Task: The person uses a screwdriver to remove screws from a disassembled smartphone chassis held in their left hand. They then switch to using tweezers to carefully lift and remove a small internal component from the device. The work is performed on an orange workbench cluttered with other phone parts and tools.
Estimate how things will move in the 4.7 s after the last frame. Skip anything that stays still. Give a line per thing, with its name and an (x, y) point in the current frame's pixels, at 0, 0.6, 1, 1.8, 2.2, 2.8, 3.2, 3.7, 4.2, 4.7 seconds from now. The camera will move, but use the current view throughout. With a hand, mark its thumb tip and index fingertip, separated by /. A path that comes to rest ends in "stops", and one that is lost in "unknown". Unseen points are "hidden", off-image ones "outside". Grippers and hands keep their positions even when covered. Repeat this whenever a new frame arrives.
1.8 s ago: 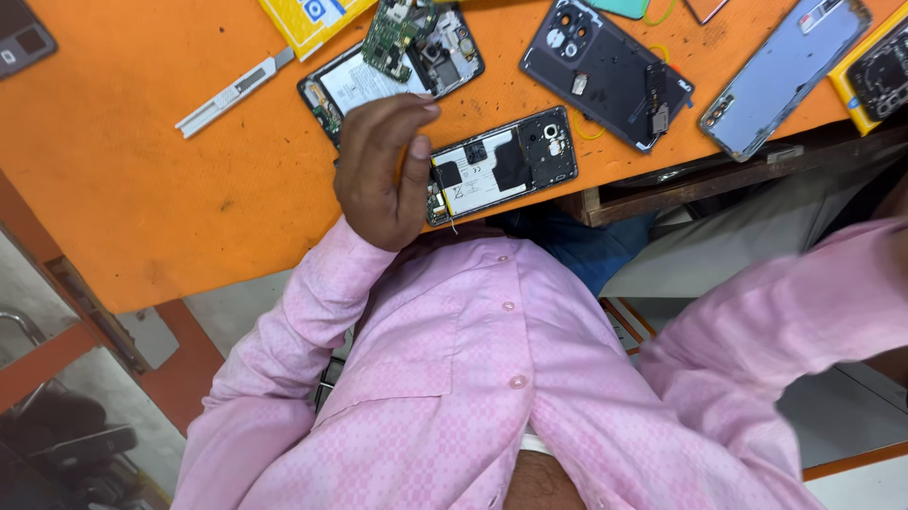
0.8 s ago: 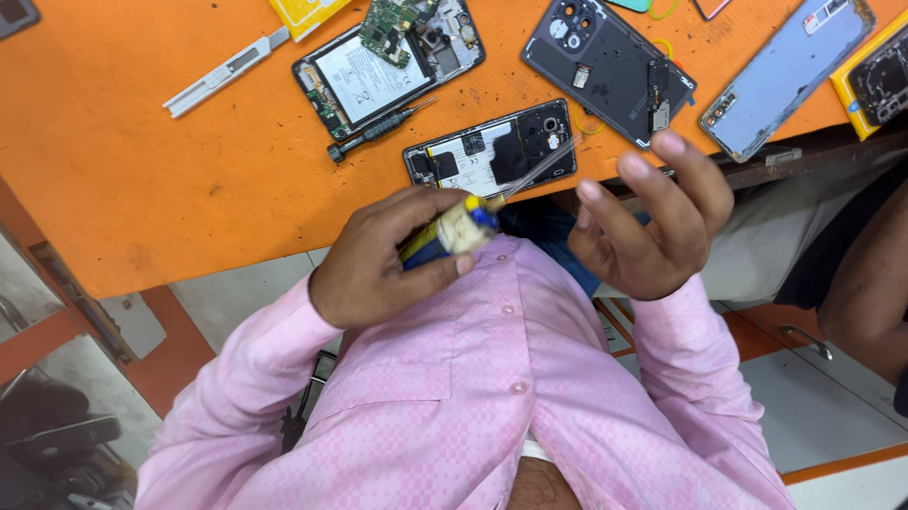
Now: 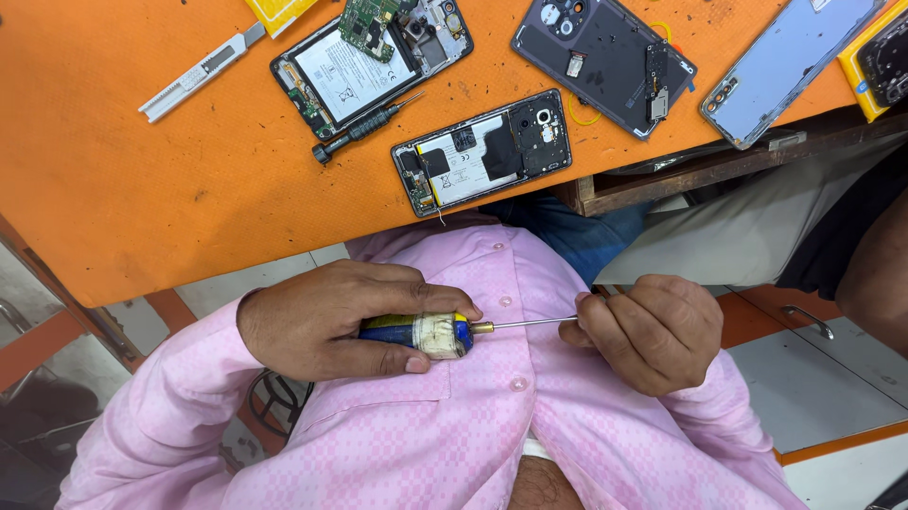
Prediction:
blue and yellow rotary tool with metal shaft: (437, 336) (379, 318) (355, 254) (323, 235) (302, 233) (381, 225) (419, 219) (424, 182) (413, 219) (416, 221)
black smartphone chassis: (481, 153) (481, 153) (481, 153) (476, 154) (493, 128) (617, 107) (593, 116) (565, 120) stops
left hand: (420, 373)/(473, 310) (372, 350)/(419, 301) (349, 290)/(374, 215) (311, 276)/(332, 181) (280, 275)/(306, 172) (384, 251)/(386, 177) (409, 255)/(425, 175) (404, 217)/(433, 138) (395, 249)/(428, 180) (395, 251)/(428, 185)
right hand: (571, 300)/(590, 293) (797, 304)/(775, 310) (594, 265)/(582, 228) (486, 198)/(468, 132) (522, 163)/(532, 144) (644, 94)/(608, 69) (610, 117)/(576, 95) (584, 114)/(554, 97) (576, 119)/(555, 103) (570, 121)/(551, 103)

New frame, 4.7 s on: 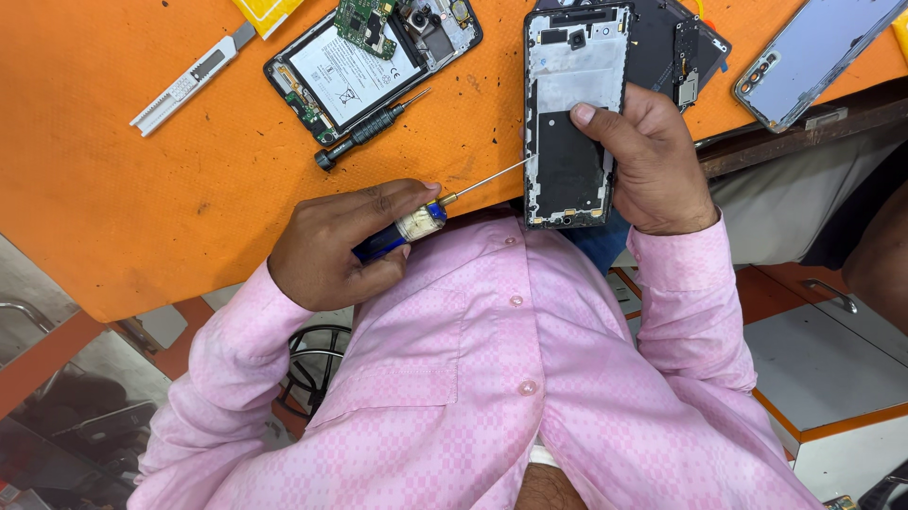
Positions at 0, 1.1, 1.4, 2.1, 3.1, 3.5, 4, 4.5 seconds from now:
black smartphone chassis: (573, 118) (574, 126) (564, 127) (564, 133) stops
left hand: (396, 255)/(428, 187) (391, 257)/(425, 197) (394, 251)/(428, 187) (394, 246)/(425, 182) (405, 237)/(427, 168) (395, 250)/(424, 182) (397, 246)/(423, 177) (399, 244)/(422, 173)
right hand: (580, 112)/(559, 92) (581, 121)/(556, 106) (573, 123)/(553, 109) (574, 127)/(551, 113) (565, 137)/(545, 123) (568, 136)/(549, 119) stops

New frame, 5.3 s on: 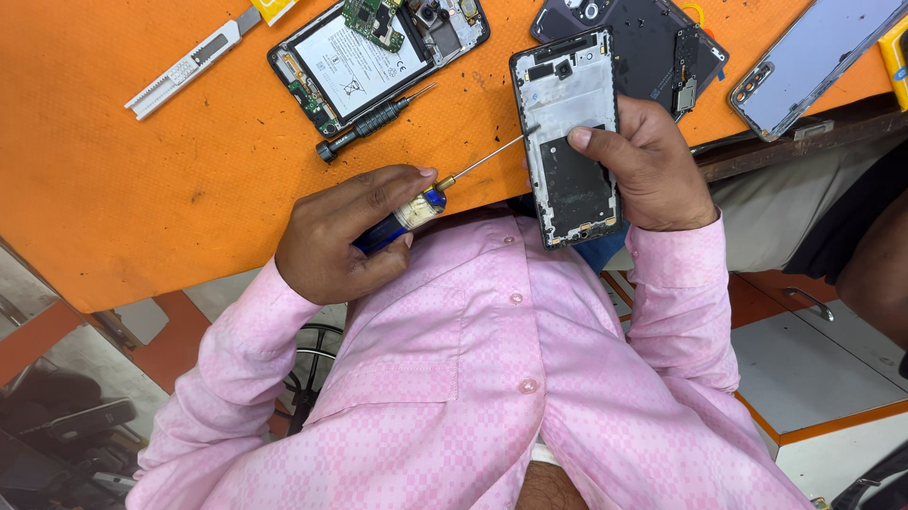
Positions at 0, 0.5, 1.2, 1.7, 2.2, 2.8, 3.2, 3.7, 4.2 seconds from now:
blue and yellow rotary tool with metal shaft: (417, 211) (410, 201) (402, 192) (400, 186) (403, 185) (377, 186) (360, 187) (367, 187) (412, 239)
black smartphone chassis: (570, 139) (569, 143) (567, 147) (565, 144) (565, 146) (564, 125) (497, 128) (504, 141) (512, 144)
left hand: (403, 240)/(427, 176) (400, 232)/(417, 160) (396, 223)/(405, 149) (394, 219)/(401, 144) (396, 219)/(405, 145) (385, 219)/(369, 147) (361, 236)/(345, 142) (367, 233)/(352, 145) (419, 265)/(423, 206)
right hand: (576, 135)/(553, 120) (574, 141)/(552, 119) (573, 148)/(553, 133) (571, 146)/(548, 125) (570, 146)/(548, 123) (572, 153)/(583, 120) (517, 162)/(517, 111) (466, 175)/(505, 92) (541, 203)/(546, 172)

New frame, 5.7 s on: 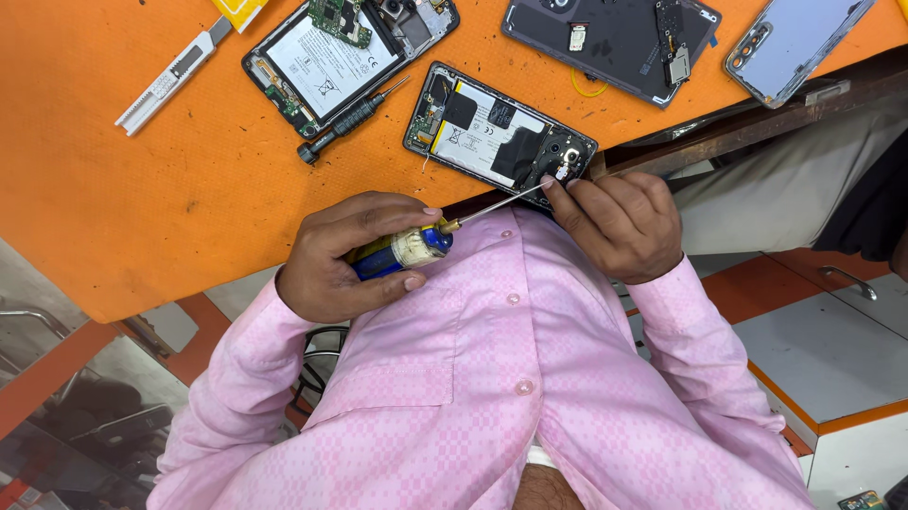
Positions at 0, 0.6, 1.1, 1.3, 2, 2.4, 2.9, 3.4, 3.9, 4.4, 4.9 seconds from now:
blue and yellow rotary tool with metal shaft: (413, 248) (437, 222) (492, 212) (494, 212) (461, 175) (515, 118) (475, 125) (454, 113) (417, 195) (423, 206) (420, 201)
black smartphone chassis: (499, 139) (538, 91) (537, 86) (536, 85) (542, 95) (568, 168) (560, 205) (563, 163) (582, 135) stops
left hand: (419, 283)/(431, 216) (432, 253)/(448, 186) (474, 241)/(512, 179) (477, 239)/(515, 178) (480, 222)/(510, 174) (517, 200)/(538, 154) (517, 210)/(514, 189) (507, 183)/(488, 130) (411, 228)/(425, 158) (405, 239)/(437, 174) (404, 236)/(435, 167)
right hand: (563, 197)/(548, 182) (619, 150)/(609, 150) (633, 155)/(613, 132) (637, 153)/(616, 129) (631, 150)/(616, 142) (595, 196)/(604, 168) (718, 283)/(712, 143) (579, 178)/(561, 165) (599, 134)/(581, 126) (595, 134)/(576, 124) (591, 135)/(575, 127)

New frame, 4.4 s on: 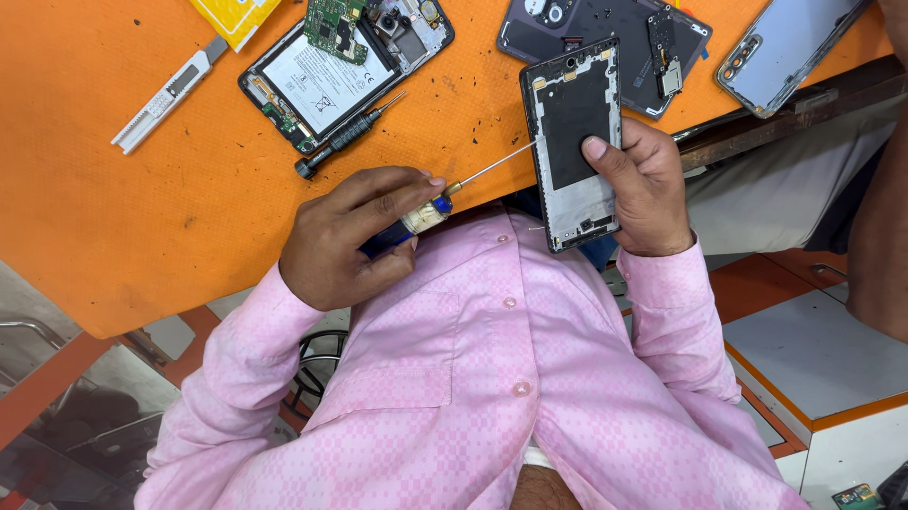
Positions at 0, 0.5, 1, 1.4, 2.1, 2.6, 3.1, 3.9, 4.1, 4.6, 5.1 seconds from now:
blue and yellow rotary tool with metal shaft: (421, 217) (418, 212) (415, 206) (418, 207) (419, 207) (420, 207) (419, 211) (407, 201) (390, 186) (414, 204) (398, 188)
left hand: (404, 249)/(435, 185) (403, 245)/(432, 178) (403, 238)/(426, 170) (403, 242)/(430, 172) (405, 241)/(431, 170) (406, 239)/(430, 174) (404, 244)/(431, 174) (400, 232)/(414, 164) (390, 220)/(391, 148) (403, 235)/(423, 170) (396, 221)/(400, 150)
right hand: (589, 142)/(570, 132) (585, 143)/(569, 135) (583, 146)/(568, 138) (582, 146)/(570, 139) (584, 144)/(571, 139) (584, 150)/(572, 146) (584, 149)/(571, 142) (587, 152)/(574, 146) (587, 155)/(573, 149) (585, 160)/(570, 151) (586, 162)/(571, 152)

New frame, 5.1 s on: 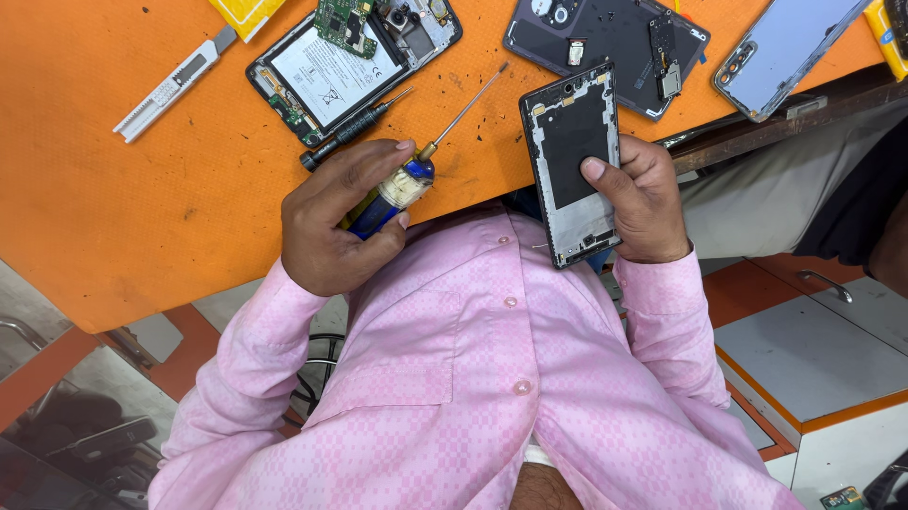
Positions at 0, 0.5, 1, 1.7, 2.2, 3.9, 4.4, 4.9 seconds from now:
blue and yellow rotary tool with metal shaft: (402, 186) (406, 192) (353, 180) (358, 192) (416, 274) (59, 14) (20, 2) outside
black smartphone chassis: (575, 163) (577, 160) (578, 131) (520, 141) stops
left hand: (399, 219)/(405, 148) (402, 221)/(413, 152) (358, 231)/(339, 137) (375, 234)/(350, 153) (426, 298)/(446, 246) (93, 76)/outside (85, 122)/(0, 59) (200, 149)/(138, 126)
right hand: (586, 165)/(572, 155) (591, 162)/(575, 154) (603, 168)/(609, 135) (503, 189)/(501, 133) (548, 221)/(530, 218) (719, 170)/(729, 140) unknown

